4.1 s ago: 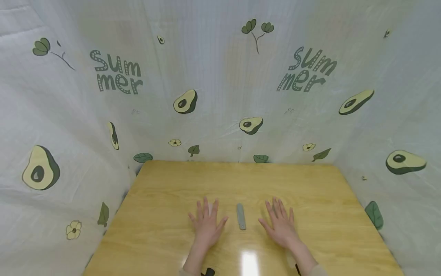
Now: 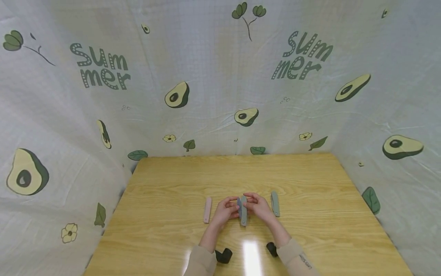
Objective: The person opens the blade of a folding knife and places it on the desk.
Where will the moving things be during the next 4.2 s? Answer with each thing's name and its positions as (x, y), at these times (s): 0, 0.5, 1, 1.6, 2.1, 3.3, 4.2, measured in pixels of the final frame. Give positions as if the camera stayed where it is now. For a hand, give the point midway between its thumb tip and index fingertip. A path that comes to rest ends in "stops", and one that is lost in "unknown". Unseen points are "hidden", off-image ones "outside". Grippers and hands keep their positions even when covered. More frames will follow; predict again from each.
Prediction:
left hand: (240, 205) (240, 205) (240, 206) (236, 204) (233, 201) (227, 199) (224, 198)
right hand: (246, 202) (246, 201) (247, 202) (249, 201) (253, 200) (258, 200) (260, 199)

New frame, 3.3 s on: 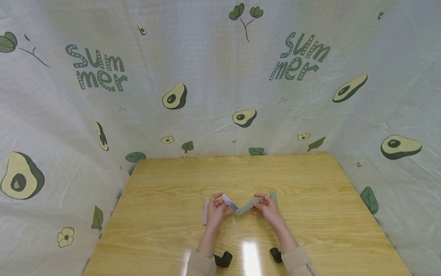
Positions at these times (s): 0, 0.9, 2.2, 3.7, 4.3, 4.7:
green folding knife: (240, 212) (240, 205) (239, 200) (239, 192) (239, 196) (239, 196)

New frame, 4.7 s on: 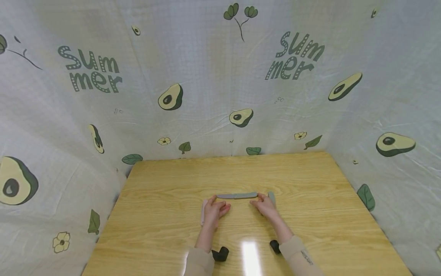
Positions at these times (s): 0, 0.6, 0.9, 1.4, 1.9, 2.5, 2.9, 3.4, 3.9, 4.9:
pink folding knife: (203, 212) (203, 212) (203, 212) (203, 212) (206, 214) (210, 215) (224, 215) (234, 216) (238, 215) (239, 215)
left hand: (220, 202) (206, 201) (197, 206) (199, 213) (201, 214) (207, 214) (220, 212) (232, 211) (235, 209) (235, 210)
right hand: (257, 199) (234, 203) (221, 207) (211, 211) (212, 212) (215, 209) (223, 209) (235, 209) (239, 207) (242, 206)

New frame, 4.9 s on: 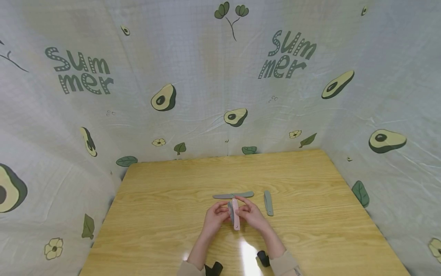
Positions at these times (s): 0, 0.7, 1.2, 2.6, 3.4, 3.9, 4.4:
left hand: (231, 210) (230, 210) (230, 209) (224, 208) (221, 208) stops
right hand: (237, 206) (238, 206) (239, 205) (245, 207) (249, 209) stops

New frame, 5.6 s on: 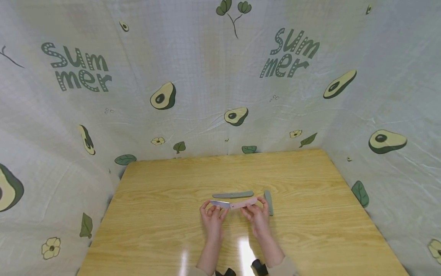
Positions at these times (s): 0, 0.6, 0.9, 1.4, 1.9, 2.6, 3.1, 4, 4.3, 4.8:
pink folding knife: (234, 205) (233, 205) (233, 205) (231, 205) (231, 203) (234, 212) stops
left hand: (214, 207) (214, 208) (214, 208) (213, 210) (213, 211) (215, 221) (215, 217) (263, 199) (266, 200) (269, 201)
right hand: (254, 204) (255, 203) (255, 204) (256, 203) (255, 209) (256, 218) (263, 214) (279, 201) stops

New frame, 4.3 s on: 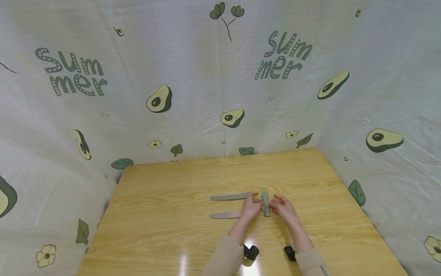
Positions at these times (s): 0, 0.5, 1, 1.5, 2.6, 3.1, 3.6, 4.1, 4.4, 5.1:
green folding knife: (266, 204) (267, 205) (260, 207) (248, 215) (243, 221) stops
left hand: (263, 200) (266, 202) (260, 203) (248, 209) (239, 215) (238, 215) (235, 214) (233, 214) (230, 213) (227, 213)
right hand: (275, 201) (275, 202) (265, 202) (250, 206) (243, 211) (245, 211) (247, 209) (249, 208) (251, 208) (254, 209)

